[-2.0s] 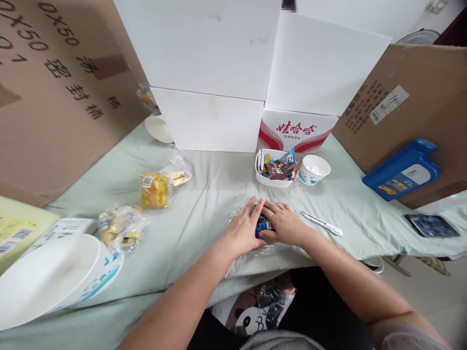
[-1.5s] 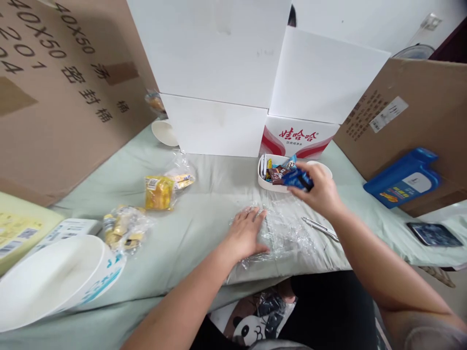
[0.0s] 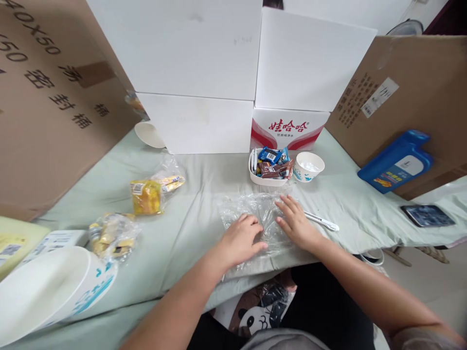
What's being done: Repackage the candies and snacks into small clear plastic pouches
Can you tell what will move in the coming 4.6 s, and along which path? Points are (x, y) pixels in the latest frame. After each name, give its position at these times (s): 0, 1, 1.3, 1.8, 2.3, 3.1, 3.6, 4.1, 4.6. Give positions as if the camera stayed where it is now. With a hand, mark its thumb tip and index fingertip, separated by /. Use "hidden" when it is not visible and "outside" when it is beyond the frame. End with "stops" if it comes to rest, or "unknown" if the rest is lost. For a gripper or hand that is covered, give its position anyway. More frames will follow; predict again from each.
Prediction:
clear plastic wrap: (259, 222) (275, 238) (267, 244) (263, 229) (264, 233) (270, 235) stops
left hand: (266, 242)/(264, 234) (256, 274)/(258, 278) (238, 230)/(242, 234) (233, 224)/(233, 223) (239, 219)/(234, 225) (235, 232)/(238, 227) (233, 226)/(233, 233) (232, 232)/(229, 241) (245, 218)/(248, 217)
right hand: (277, 218)/(274, 204) (310, 251)/(308, 257) (299, 227)/(295, 228) (289, 210)/(287, 207) (293, 211)/(290, 206) (303, 206)/(305, 210) (303, 207)/(305, 211) (301, 201)/(303, 209) (295, 202)/(300, 206)

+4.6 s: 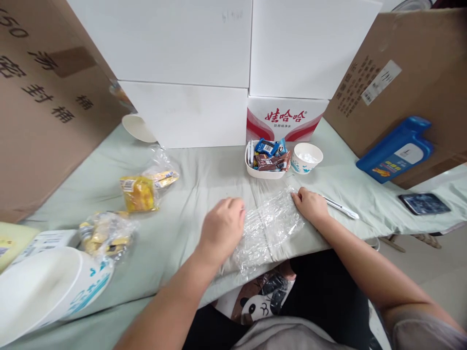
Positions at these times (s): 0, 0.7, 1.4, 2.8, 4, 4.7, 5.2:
clear plastic wrap: (267, 228) (267, 229) (275, 228) (265, 225) (283, 217) (287, 219) (267, 219)
left hand: (242, 212)/(245, 211) (260, 249)/(260, 212) (249, 256)/(249, 258) (242, 227)/(241, 215) (286, 266)/(287, 237) (280, 230)/(267, 229) (266, 214)/(265, 213)
right hand: (293, 194)/(298, 199) (278, 229)/(272, 203) (309, 252)/(303, 240) (289, 250)/(286, 215) (277, 202)/(277, 202) (290, 196)/(293, 199) (276, 215)/(273, 214)

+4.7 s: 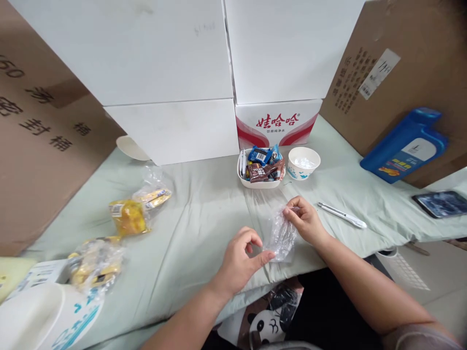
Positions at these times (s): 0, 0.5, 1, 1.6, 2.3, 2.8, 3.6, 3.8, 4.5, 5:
clear plastic wrap: (282, 236) (260, 237) (262, 236) (261, 223) hidden hidden hidden hidden hidden hidden
yellow snack packet: (129, 217) (129, 217) (129, 217) (129, 217) (129, 217) (178, 225) (261, 237) (263, 238) (260, 227) (263, 231)
clear plastic wrap: (132, 214) (132, 214) (132, 214) (132, 214) (132, 214) (180, 220) (262, 230) (264, 227) (263, 217) (265, 223)
silver-white utility knife: (342, 216) (342, 216) (342, 216) (342, 216) (342, 216) (342, 216) (330, 218) (293, 231) (328, 230) (328, 230)
left hand: (273, 250)/(260, 247) (258, 231)/(259, 228) (245, 223)/(251, 216) (258, 229)/(255, 220) (268, 244)/(269, 240) (158, 208)/(119, 192) (261, 235)/(252, 224) (261, 240)/(252, 226) (247, 225)/(242, 232) (246, 230)/(233, 231)
right hand: (283, 209)/(288, 211) (268, 233)/(268, 229) (278, 228)/(271, 238) (275, 227)/(264, 230) (303, 171)/(303, 168) (315, 210)/(318, 203) (316, 212)/(310, 205) (290, 228)/(280, 219) (293, 227)/(287, 211) (280, 239)/(282, 218)

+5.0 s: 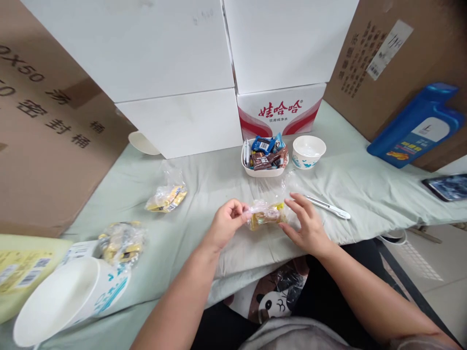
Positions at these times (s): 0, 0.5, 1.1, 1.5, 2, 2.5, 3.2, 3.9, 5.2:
yellow snack packet: (267, 215) (268, 215) (263, 217) (280, 156) (260, 150) stops
clear plastic wrap: (269, 207) (269, 205) (262, 208) (263, 222) (256, 216) (258, 222) stops
left hand: (251, 214)/(239, 215) (255, 226)/(262, 218) (254, 234)/(262, 223) (252, 244)/(252, 209) (250, 253)/(251, 229) unknown
right hand: (283, 222)/(285, 202) (281, 234)/(279, 233) (273, 229)/(267, 211) (287, 167)/(285, 151) (264, 216)/(260, 203) (295, 239)/(292, 237) (292, 205)/(291, 202) (297, 202)/(295, 198) (294, 200)/(294, 196)

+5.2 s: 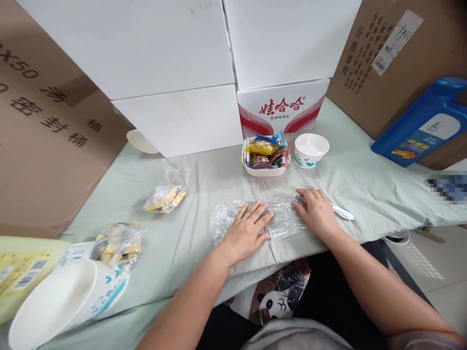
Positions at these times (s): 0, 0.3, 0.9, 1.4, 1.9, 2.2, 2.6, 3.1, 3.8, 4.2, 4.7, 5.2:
clear plastic wrap: (261, 220) (263, 220) (264, 223) (261, 221) (257, 213) (259, 216) (258, 213) (261, 217) (271, 220) (271, 219) (278, 222) (279, 231)
left hand: (268, 234)/(273, 214) (268, 234)/(274, 213) (267, 234)/(268, 208) (236, 237)/(233, 224) (222, 224)/(220, 225) (220, 213)/(221, 215) (216, 205)/(213, 204) (284, 249)/(281, 220) (270, 221)/(267, 214) (267, 218)/(257, 199) (275, 228)/(278, 216) (280, 241)/(291, 222)
right hand: (297, 200)/(296, 196) (302, 198)/(298, 198) (275, 225)/(272, 203) (288, 249)/(279, 217) (297, 225)/(293, 225) (299, 205)/(297, 206) (298, 207)/(299, 204) (294, 226)/(297, 223) (282, 235)/(275, 212) (283, 229)/(277, 206) (281, 236)/(277, 218) (287, 249)/(281, 254)

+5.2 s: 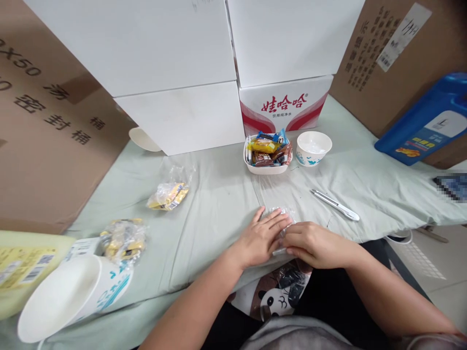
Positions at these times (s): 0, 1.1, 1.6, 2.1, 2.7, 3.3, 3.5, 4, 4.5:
clear plastic wrap: (281, 229) (275, 216) (309, 132) hidden hidden hidden hidden hidden hidden
small clear bag of yellow candies: (169, 193) (169, 193) (169, 193) (169, 193) (194, 192) (258, 204) (257, 210) (253, 216) (261, 214)
silver-white utility knife: (335, 205) (335, 205) (335, 205) (335, 205) (328, 201) (311, 209) (280, 215) (275, 212) (331, 194)
left hand: (282, 239)/(293, 220) (275, 225)/(276, 210) (271, 224)/(276, 216) (268, 227)/(271, 210) (201, 196)/(197, 195) (253, 215)/(258, 193) (256, 217)/(245, 184) (250, 223)/(251, 197) (241, 200)/(236, 202)
right hand: (289, 247)/(283, 252) (281, 223)/(276, 218) (311, 137)/(309, 134) (314, 149)/(314, 149) (324, 202)/(325, 195) (309, 211)/(304, 204) (279, 217)/(271, 212) (280, 214)/(273, 208) (281, 217)/(279, 200)

